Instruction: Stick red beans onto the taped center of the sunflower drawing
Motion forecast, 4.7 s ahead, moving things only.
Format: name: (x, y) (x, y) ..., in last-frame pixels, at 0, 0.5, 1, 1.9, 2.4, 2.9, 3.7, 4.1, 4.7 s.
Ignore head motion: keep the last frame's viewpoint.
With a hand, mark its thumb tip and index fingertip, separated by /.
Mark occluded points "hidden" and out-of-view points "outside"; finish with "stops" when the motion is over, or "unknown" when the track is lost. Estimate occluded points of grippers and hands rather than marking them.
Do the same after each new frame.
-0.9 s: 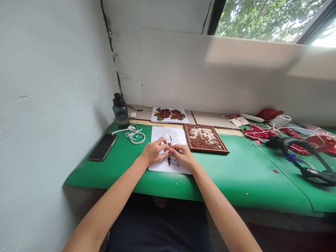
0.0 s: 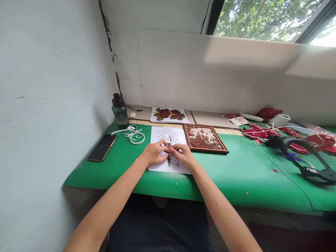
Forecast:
right hand: (169, 149)/(169, 152) (169, 149)/(168, 152) (170, 151)/(167, 152) (223, 198)/(241, 191) (206, 233)/(196, 231) (196, 218)/(196, 221) (170, 157)/(169, 158) stops

